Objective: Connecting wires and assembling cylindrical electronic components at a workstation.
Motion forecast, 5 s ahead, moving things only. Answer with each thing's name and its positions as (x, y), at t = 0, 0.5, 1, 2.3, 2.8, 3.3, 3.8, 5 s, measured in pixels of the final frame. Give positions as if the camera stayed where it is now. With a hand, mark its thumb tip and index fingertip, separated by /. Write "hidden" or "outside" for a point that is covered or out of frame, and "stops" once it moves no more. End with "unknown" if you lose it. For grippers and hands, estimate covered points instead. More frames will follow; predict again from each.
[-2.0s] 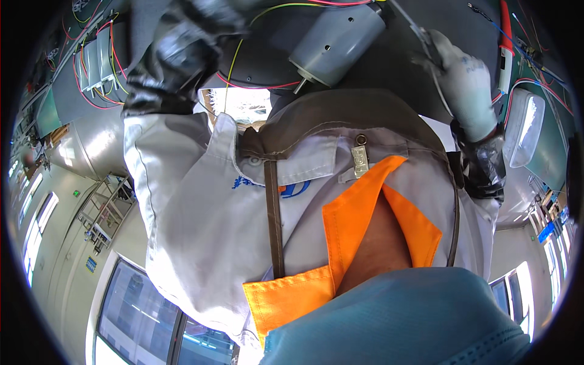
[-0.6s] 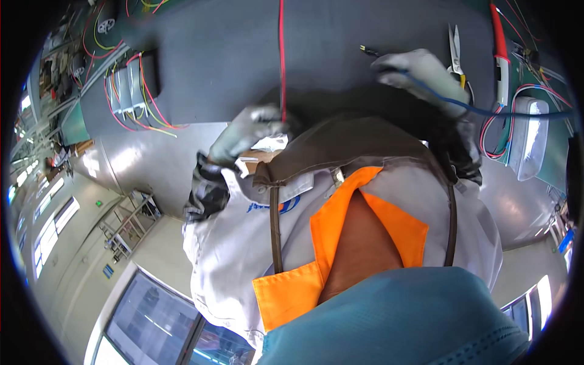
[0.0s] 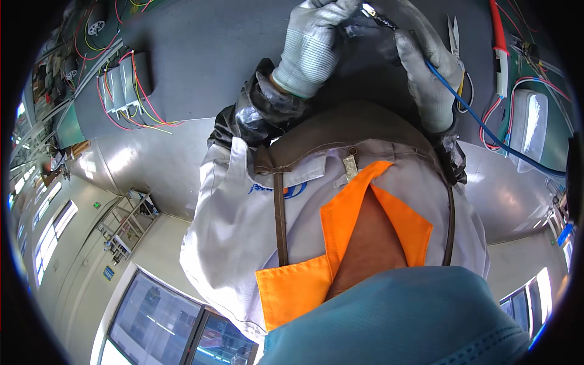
blue test cable with clip: (406, 38) (404, 38) (398, 40) (401, 33) (480, 29) stops
red and white test probe: (500, 46) (500, 46) (500, 46) (475, 19) (512, 46) hidden hidden (502, 62)
left hand: outside/(368, 4) outside/(367, 2) (353, 8)/(372, 8) outside outside outside outside (276, 18)/(289, 43)
right hand: (397, 35)/(401, 4) (400, 36)/(406, 3) (390, 42)/outside (496, 57)/(497, 37) (485, 64)/(482, 50) unknown

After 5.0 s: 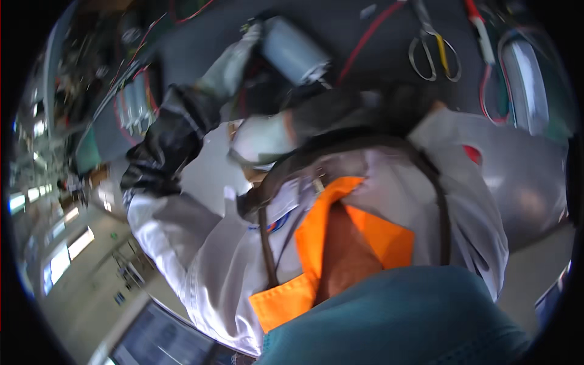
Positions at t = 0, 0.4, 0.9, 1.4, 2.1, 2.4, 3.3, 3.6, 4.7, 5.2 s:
gray cylindrical motor with wires: (292, 50) (302, 54) (309, 67) (317, 67) (315, 65) (311, 63) (332, 70) (334, 66) (344, 84) (344, 72)
scissors with yellow handle: (428, 32) (428, 32) (428, 32) (428, 32) (428, 32) (428, 32) (428, 32) (428, 32) (428, 32) (447, 68)
white zip tie: hidden hidden hidden hidden (339, 39) (338, 35) (336, 23) (339, 21) hidden hidden
left hand: (256, 24)/(274, 47) (286, 14)/(275, 26) (286, 30)/(276, 39) (299, 32)/(289, 43) (298, 33)/(299, 57) (293, 44)/(299, 61) (334, 29)/(332, 27) (334, 34)/(327, 18) (347, 58)/(351, 49) (364, 29)/(366, 29)
right hand: (290, 107)/(293, 103) (472, 61)/(465, 49) (520, 60)/(524, 61) (536, 68)/(538, 63) (353, 48)/(342, 37) (343, 73)/(323, 71) (340, 24)/(330, 21) (357, 23)/(354, 20) (350, 3)/(340, 2) (448, 104)/(455, 77)

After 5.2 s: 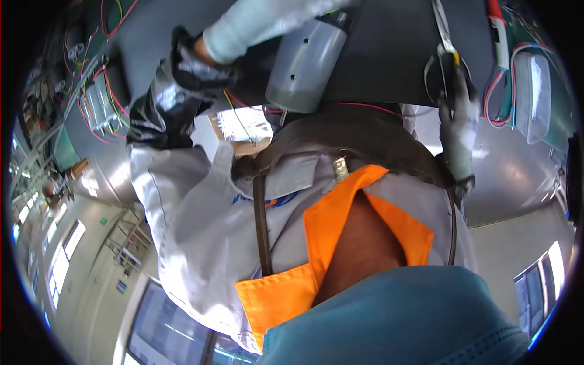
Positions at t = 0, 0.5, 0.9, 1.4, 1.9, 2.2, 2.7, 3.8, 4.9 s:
scissors with yellow handle: (447, 49) (472, 56) (375, 34) (445, 11) stops
blue test cable with clip: outside outside outside outside outside outside (348, 37) (382, 7) (369, 19)
red and white test probe: (498, 23) (498, 23) (498, 23) (498, 23) (498, 23) (498, 23) (498, 23) (498, 23) outside
left hand: outside outside outside (254, 61)/(226, 21) outside (187, 14)/outside (279, 83)/(294, 79) outside (292, 13)/outside
right hand: (443, 90)/(456, 62) (462, 95)/(465, 56) (376, 62)/(373, 10) (388, 51)/(387, 37) outside (480, 22)/(477, 15) (347, 55)/(330, 38) (407, 11)/outside outside

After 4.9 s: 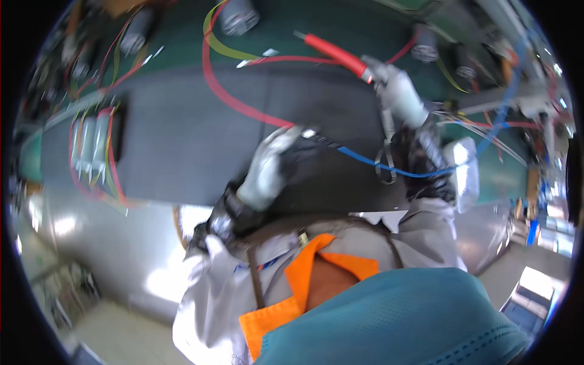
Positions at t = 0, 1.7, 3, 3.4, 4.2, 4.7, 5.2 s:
gray cylindrical motor with wires: (424, 43) (401, 63) (321, 170) (297, 160) (292, 173) (319, 184) (303, 187)
scissors with yellow handle: (388, 141) (388, 141) (388, 141) (375, 165) (403, 167) stops
blue test cable with clip: (339, 148) (404, 108) stops
red and white test probe: (351, 64) hidden (427, 135) stops
white zip tie: hidden hidden hidden hidden hidden (382, 156) (314, 159)
left hand: (294, 140)/(310, 128) (254, 53)/(259, 37) (290, 148)/(280, 140) (279, 114)/(260, 120) (274, 133)/(262, 135) (309, 141)/(294, 153) (299, 133)/(287, 157)
right hand: (381, 80)/(366, 58) (405, 66)/(404, 47) (229, 224)/(227, 218) (362, 170)/(361, 147) (464, 148)/(465, 144) (415, 140)/(414, 129) (350, 155)/(344, 146)

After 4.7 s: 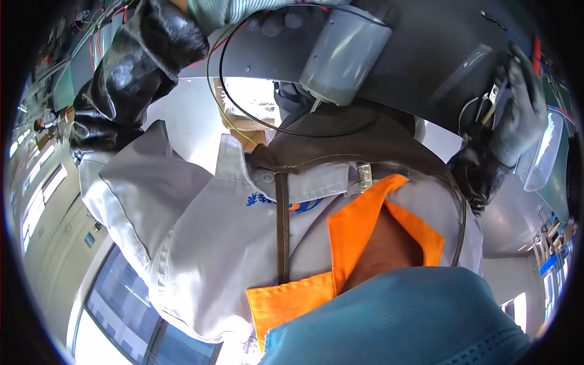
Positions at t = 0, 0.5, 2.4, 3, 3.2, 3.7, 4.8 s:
gray cylindrical motor with wires: (347, 53) (330, 57) (333, 59) (338, 62) (337, 62) (348, 70) (346, 67)
white zip tie: (467, 66) (354, 30) (399, 7) outside outside outside (418, 17)
left hand: outside/(331, 17) outside/(317, 21) (302, 8)/(315, 14) (340, 0)/outside (339, 2)/outside (378, 0)/outside (348, 36)/(370, 18)
right hand: (517, 69)/(517, 53) (421, 39)/(414, 24) (366, 45)/(330, 25) outside outside (400, 2)/outside outside

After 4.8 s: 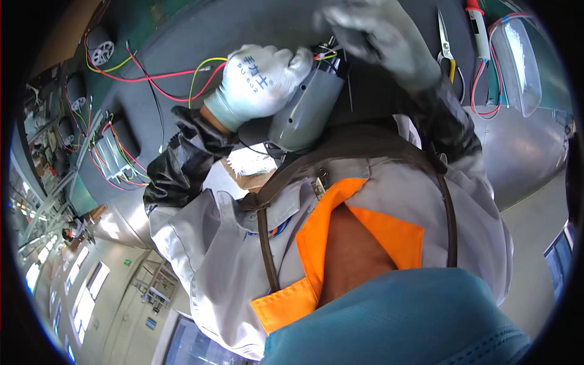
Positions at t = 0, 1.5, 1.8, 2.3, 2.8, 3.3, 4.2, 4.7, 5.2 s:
gray cylindrical motor with wires: (308, 105) (278, 125) (300, 97) hidden hidden hidden hidden hidden hidden
scissors with yellow handle: (446, 57) (381, 48) (391, 14) stops
blue test cable with clip: outside outside outside outside (321, 19) (347, 30) (333, 37) (335, 42) (339, 49)
white zip tie: (327, 47) (289, 71) (299, 54) hidden hidden hidden hidden hidden hidden
left hand: (297, 78)/(304, 54) (197, 131)/(224, 94) (309, 125)/(285, 75) (196, 5)/outside (279, 149)/(285, 145) (252, 3)/(274, 13) (264, 7)/(275, 19) (266, 13)/(277, 26) (252, 24)/(288, 17)
right hand: (317, 11)/(311, 26) (400, 49)/(399, 19) (333, 74)/(337, 76) (322, 13)/outside (365, 43)/(353, 37) (337, 42)/(324, 2) (316, 49)/outside (318, 50)/(315, 1) (319, 57)/(305, 8)

